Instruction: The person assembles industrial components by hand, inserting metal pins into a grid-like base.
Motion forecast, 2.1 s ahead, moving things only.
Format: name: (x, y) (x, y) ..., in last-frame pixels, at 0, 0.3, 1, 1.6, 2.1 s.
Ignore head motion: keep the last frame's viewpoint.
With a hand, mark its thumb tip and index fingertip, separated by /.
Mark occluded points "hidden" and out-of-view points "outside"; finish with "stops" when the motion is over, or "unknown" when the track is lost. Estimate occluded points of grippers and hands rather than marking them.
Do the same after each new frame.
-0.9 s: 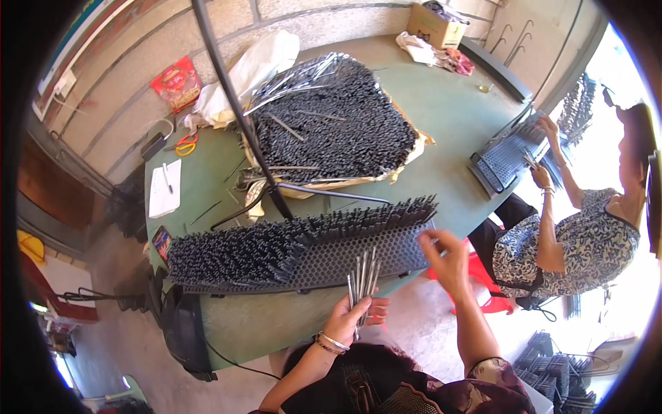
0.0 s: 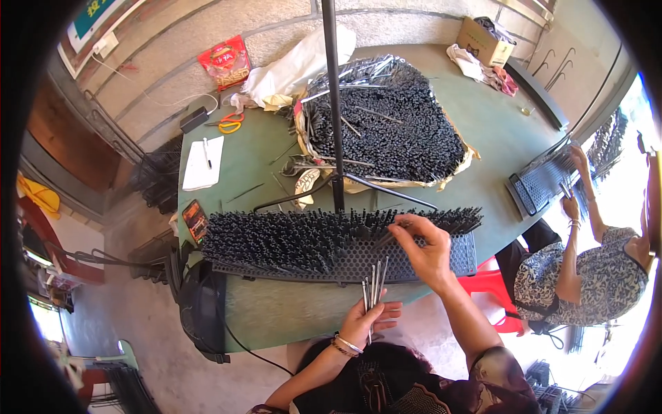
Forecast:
right hand: (399, 231)/(402, 219) (381, 232)/(383, 221) (369, 238)/(368, 223) (366, 242)/(362, 228) (388, 274)/(390, 266)

